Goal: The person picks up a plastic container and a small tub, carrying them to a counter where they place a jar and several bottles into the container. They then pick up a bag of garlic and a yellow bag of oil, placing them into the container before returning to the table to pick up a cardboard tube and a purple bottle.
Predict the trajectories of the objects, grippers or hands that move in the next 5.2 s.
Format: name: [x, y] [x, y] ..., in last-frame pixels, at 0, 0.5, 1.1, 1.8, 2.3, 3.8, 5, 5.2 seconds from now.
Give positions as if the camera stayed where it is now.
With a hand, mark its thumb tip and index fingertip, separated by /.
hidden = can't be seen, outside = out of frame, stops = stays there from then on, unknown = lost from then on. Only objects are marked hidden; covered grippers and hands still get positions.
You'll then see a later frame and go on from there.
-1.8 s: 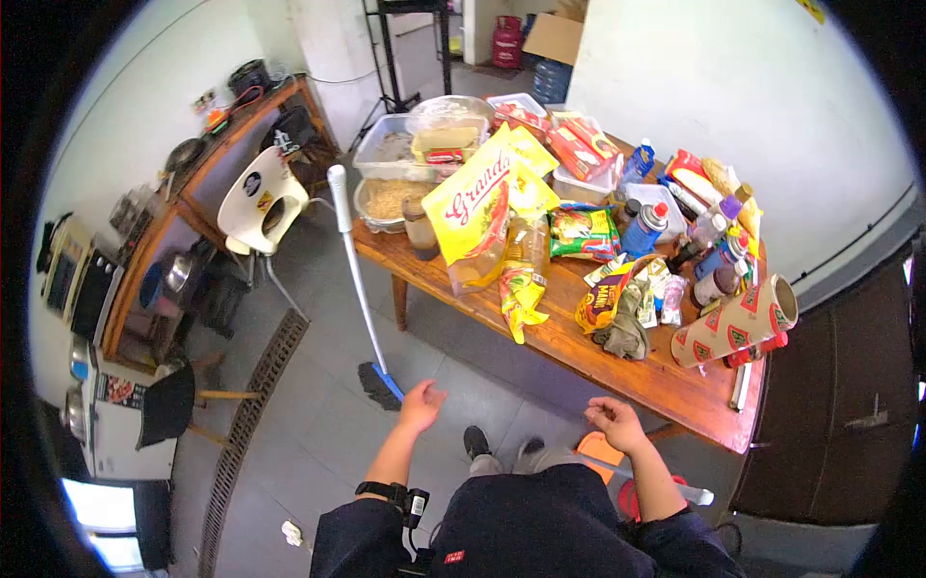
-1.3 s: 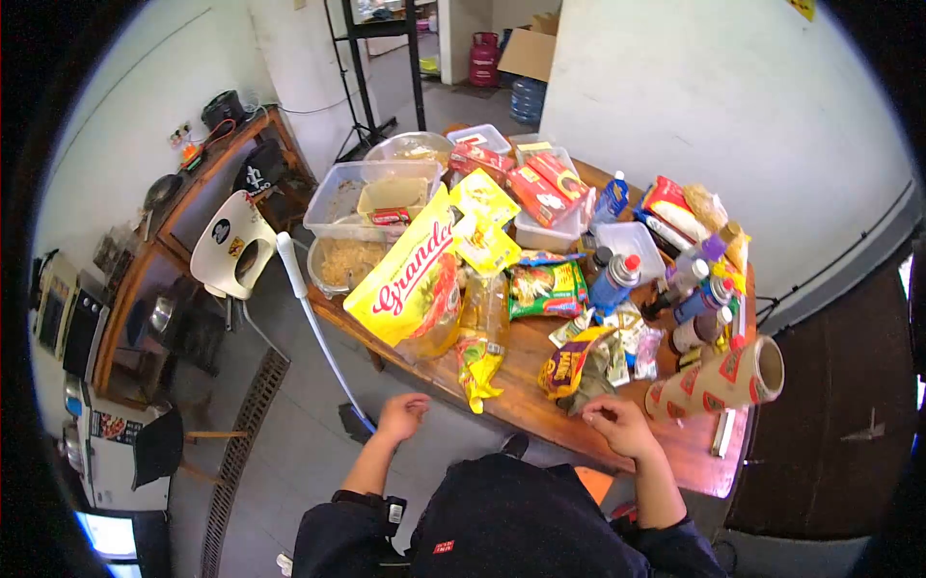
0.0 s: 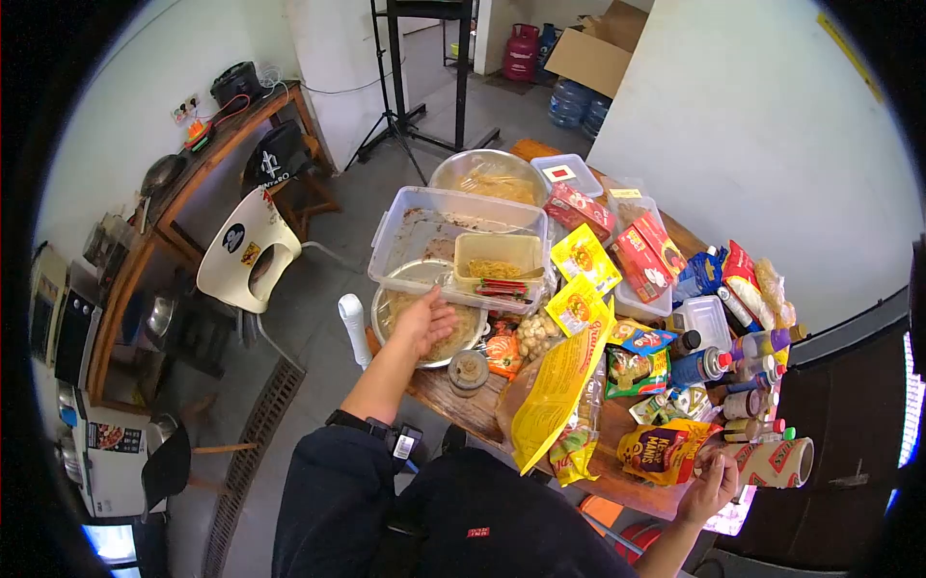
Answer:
clear plastic container with small yellow tub: [459, 246] [462, 242] [482, 197] [429, 433] outside hidden hidden hidden
left hand: [435, 283]/[443, 301] [439, 277]/[447, 289] [420, 238]/[436, 253] [274, 556]/[314, 524] outside unknown
right hand: [721, 459]/[711, 464] [728, 467]/[720, 470] [693, 489]/[683, 495] outside outside unknown

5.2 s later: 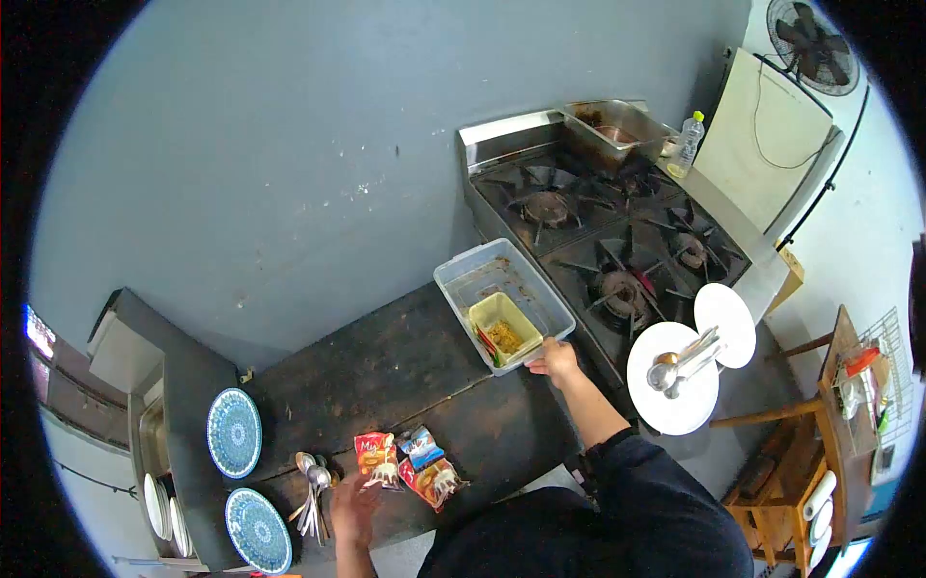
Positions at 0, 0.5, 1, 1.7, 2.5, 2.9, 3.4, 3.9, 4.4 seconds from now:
left hand: [345, 479]/[358, 476] [364, 479]/[372, 476] [358, 563]/[363, 559] outside outside outside unknown
right hand: [546, 336]/[536, 346] [544, 335]/[535, 343] [517, 397]/[516, 408] [409, 561]/[405, 554] outside outside unknown

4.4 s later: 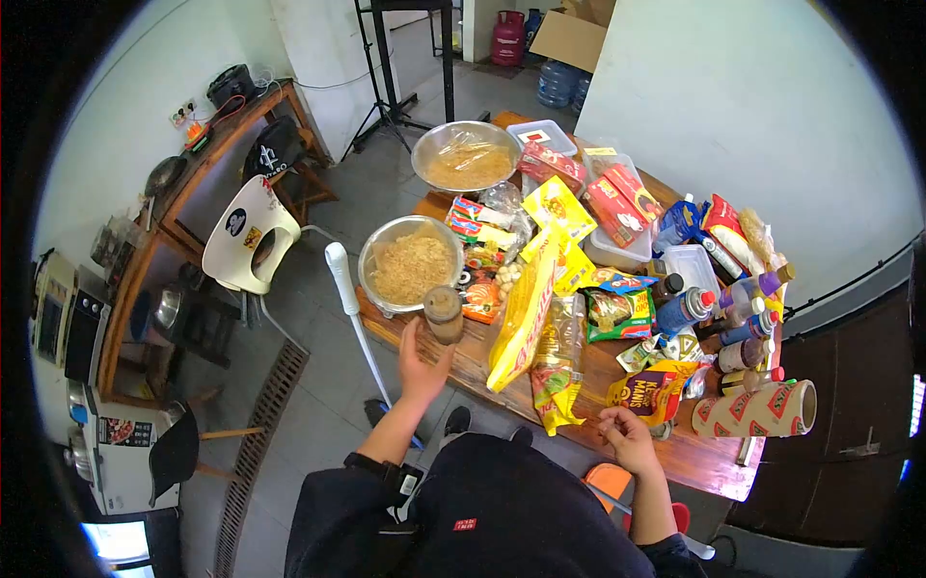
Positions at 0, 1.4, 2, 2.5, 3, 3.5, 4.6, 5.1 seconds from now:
brownish squeeze jar: [443, 314] [589, 571] outside outside hidden hidden hidden hidden
left hand: [449, 348]/[418, 320] outside/[600, 576] outside outside unknown
right hand: [603, 429]/[602, 418] outside outside unknown

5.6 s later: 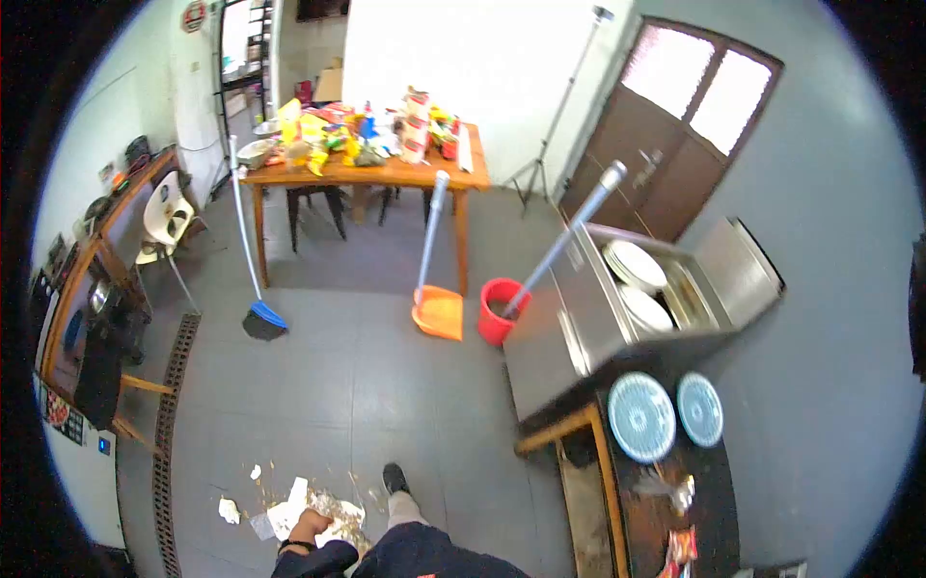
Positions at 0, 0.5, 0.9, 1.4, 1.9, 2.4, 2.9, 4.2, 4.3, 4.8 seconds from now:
dark sauce bottle with red cap and neck: hidden [453, 139] [453, 139] [453, 139] [453, 139] [453, 139] [453, 139] [501, 193] [490, 249] [427, 403]
left hand: [338, 522]/[327, 520] [297, 458]/[288, 459] [302, 406]/[299, 410] [357, 221]/[349, 222] [373, 162]/[371, 162] [379, 154]/[381, 155] [379, 154]/[382, 156] [412, 206]/[416, 208] [421, 224]/[426, 226] [456, 307]/[461, 307]
right hand: [563, 565]/[565, 568] [483, 382]/[486, 375] [517, 382]/[517, 383] [483, 183]/[485, 183] [420, 153]/[426, 149] [404, 158]/[407, 158] [431, 140]/[444, 145] [498, 184]/[509, 185] [490, 242]/[498, 244] [426, 407]/[423, 414]

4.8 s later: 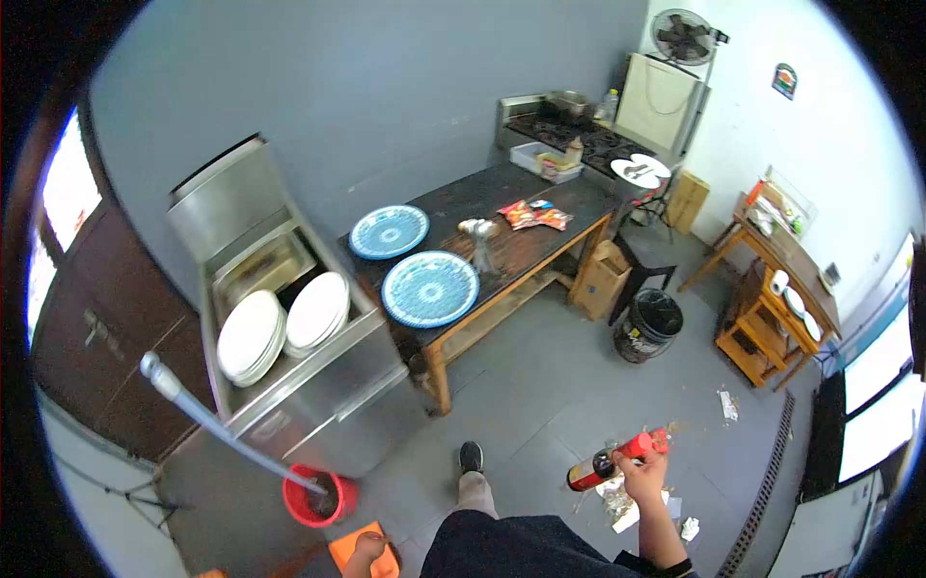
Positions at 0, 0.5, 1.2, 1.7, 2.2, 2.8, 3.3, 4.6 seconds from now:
dark sauce bottle with red cap and neck: [605, 464] [618, 346] [683, 256] [629, 122] [564, 125] [563, 144] stops
left hand: [391, 542]/[381, 538] [475, 387]/[466, 384] [604, 243]/[599, 238] [585, 182]/[580, 178] [558, 168]/[552, 166] [551, 173]/[545, 169] [566, 175]/[558, 172] [618, 472]/[625, 484]
right hand: [618, 456]/[623, 454] [631, 340]/[634, 338] [694, 252]/[695, 250] [636, 116]/[637, 116] [564, 120]/[566, 120] [565, 141]/[567, 139] [573, 129]/[576, 124] [582, 300]/[584, 302]

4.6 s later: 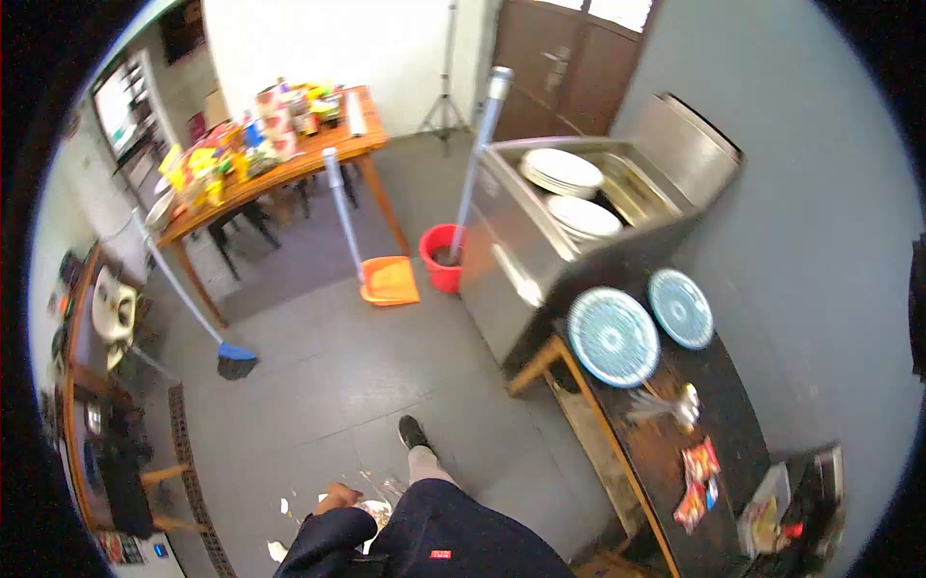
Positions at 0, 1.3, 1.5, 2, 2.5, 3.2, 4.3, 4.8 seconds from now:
orange long-handled dustpan: [388, 280] [330, 215] [320, 217] [242, 236] [230, 248] [265, 254] [265, 254] hidden
left hand: [364, 494]/[349, 496] [228, 320]/[225, 326] [229, 326]/[229, 333] [206, 315]/[205, 321] [206, 241]/[203, 243] [244, 227]/[243, 235] [308, 132]/[307, 133] [318, 129]/[318, 130]
right hand: [582, 535]/[578, 536] [323, 178]/[331, 171] [304, 181]/[307, 180] [217, 209]/[219, 208] [196, 218]/[197, 218] [386, 222]/[389, 220] [325, 104]/[333, 98] [344, 97]/[348, 94]

